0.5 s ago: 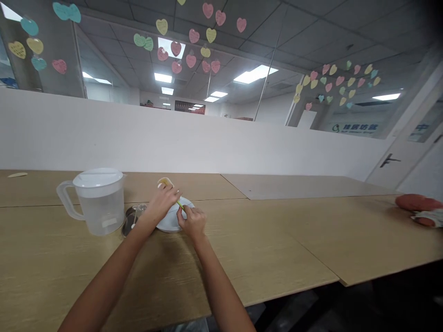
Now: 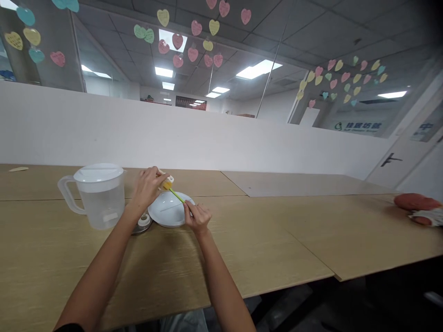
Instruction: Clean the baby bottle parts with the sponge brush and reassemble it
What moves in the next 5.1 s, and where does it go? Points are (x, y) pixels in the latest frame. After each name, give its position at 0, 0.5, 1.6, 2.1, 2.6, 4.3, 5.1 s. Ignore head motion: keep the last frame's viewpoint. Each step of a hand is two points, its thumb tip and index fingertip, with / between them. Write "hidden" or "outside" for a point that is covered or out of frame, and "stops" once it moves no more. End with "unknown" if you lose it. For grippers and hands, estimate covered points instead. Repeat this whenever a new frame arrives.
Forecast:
yellow sponge brush with green handle: (172, 191) (207, 178) (193, 196) (193, 199) (193, 199) (197, 200) (197, 200)
clear baby bottle with white handles: (157, 179) (160, 184) (173, 237) (170, 240) stops
clear bottle nipple with straw: (135, 214) (135, 214) (135, 214) (135, 214) hidden (146, 194) (167, 195)
left hand: (158, 184)/(168, 177) (160, 186)/(168, 178) (175, 242)/(175, 230) (168, 245)/(171, 233) (168, 234)/(175, 214) (141, 199)/(143, 197) (163, 190)/(167, 190)
right hand: (185, 205)/(184, 202) (214, 198)/(209, 199) (196, 211)/(197, 214) (194, 211)/(195, 213) (195, 212)/(196, 214) (196, 197)/(196, 195) (170, 237)/(171, 241)

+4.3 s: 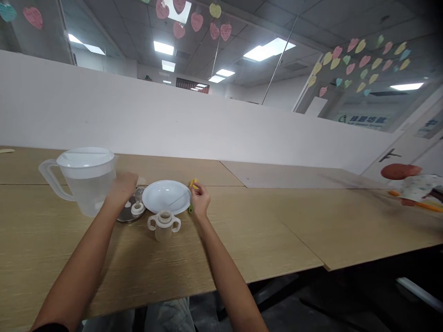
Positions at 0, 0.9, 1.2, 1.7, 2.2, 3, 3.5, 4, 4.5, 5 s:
thin wire straw brush: (179, 198) (164, 200) (164, 200) (166, 199) (166, 197) (168, 197) (168, 197) (167, 197) (173, 193) (180, 190)
clear bottle nipple with straw: (139, 182) (161, 184) (162, 182) (162, 183) (163, 180) (162, 183) (162, 184) (163, 185) (167, 184) (171, 186)
left hand: (134, 187)/(136, 185) (157, 178)/(162, 179) (157, 178)/(162, 178) (158, 178)/(164, 179) (158, 179)/(163, 184) (158, 178)/(165, 180) (158, 178)/(165, 181) (159, 178)/(166, 181) (166, 179)/(169, 182) (167, 184)/(170, 188)
right hand: (193, 186)/(193, 184) (163, 227)/(164, 231) (165, 228)/(165, 234) (165, 225)/(166, 230) (167, 224)/(167, 229) (166, 223)/(168, 228) (168, 224)/(169, 228) (165, 223)/(167, 227) (173, 215)/(170, 214) (190, 203)/(188, 197)

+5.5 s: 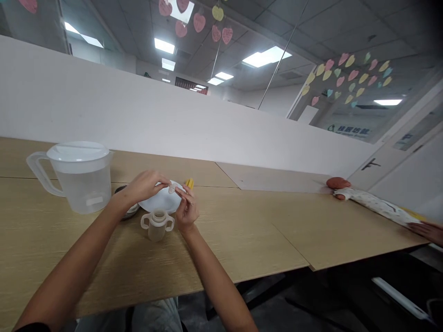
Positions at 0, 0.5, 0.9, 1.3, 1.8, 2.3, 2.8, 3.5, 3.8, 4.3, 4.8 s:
thin wire straw brush: (176, 189) (175, 192) (172, 193) (173, 193) (177, 193) (183, 189) (186, 188) (179, 194) (177, 196) (169, 196) (176, 196)
clear bottle nipple with straw: (170, 186) (170, 189) (168, 190) (168, 188) (167, 189) (165, 187) (163, 189) (161, 194) (162, 199) (171, 178) (160, 210)
left hand: (168, 185)/(170, 190) (169, 190)/(169, 195) (168, 191)/(167, 196) (167, 187)/(170, 188) (167, 187)/(168, 188) (167, 188)/(168, 189) (167, 188)/(168, 188) (156, 192)/(158, 195) (160, 195)/(159, 198) (164, 180)/(165, 180) (168, 199)/(168, 205)
right hand: (183, 200)/(180, 194) (176, 197)/(173, 193) (173, 197)/(170, 194) (179, 197)/(177, 196) (188, 199)/(185, 198) (198, 193)/(197, 193) (205, 191)/(204, 191) (201, 188)/(200, 188) (195, 188)/(193, 189) (189, 191)/(187, 191) (190, 193)/(189, 191)

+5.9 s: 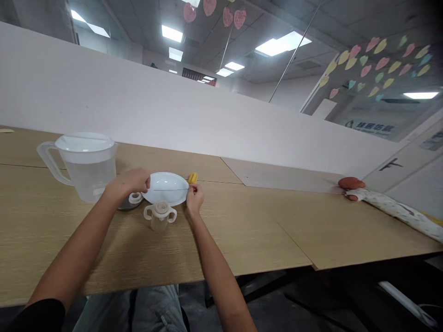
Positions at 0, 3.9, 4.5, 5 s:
white screw collar ring: (136, 197) hidden hidden (204, 244)
left hand: (142, 191)/(147, 191) (134, 288)/(191, 255) (138, 331)/(175, 307) (155, 240)/(150, 218)

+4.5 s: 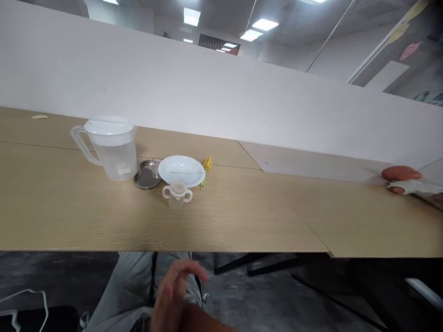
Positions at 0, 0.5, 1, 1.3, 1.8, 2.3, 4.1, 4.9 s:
white screw collar ring: hidden (218, 222) (179, 185) (180, 183) (180, 182) (177, 184) stops
left hand: (164, 279)/(192, 267) (174, 215)/(168, 197) (178, 217)/(168, 194) (178, 216)/(168, 195) (179, 216)/(170, 194) (176, 209)/(168, 193) (173, 207)/(167, 194) (169, 208)/(168, 196)

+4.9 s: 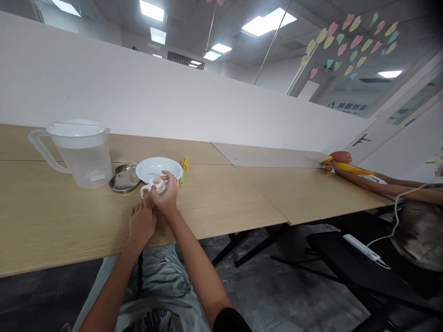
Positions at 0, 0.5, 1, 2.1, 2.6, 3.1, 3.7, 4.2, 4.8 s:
clear bottle cap: (132, 172) (132, 172) (132, 172) (132, 172) (131, 171) (130, 170) (157, 161) (166, 169) (161, 180)
left hand: (151, 207)/(149, 196) (151, 208)/(149, 196) (151, 209)/(148, 197) (151, 211)/(153, 206) unknown
right hand: (155, 187)/(161, 173) (151, 186)/(164, 174) (149, 186)/(161, 175) (132, 176)/(135, 170) unknown

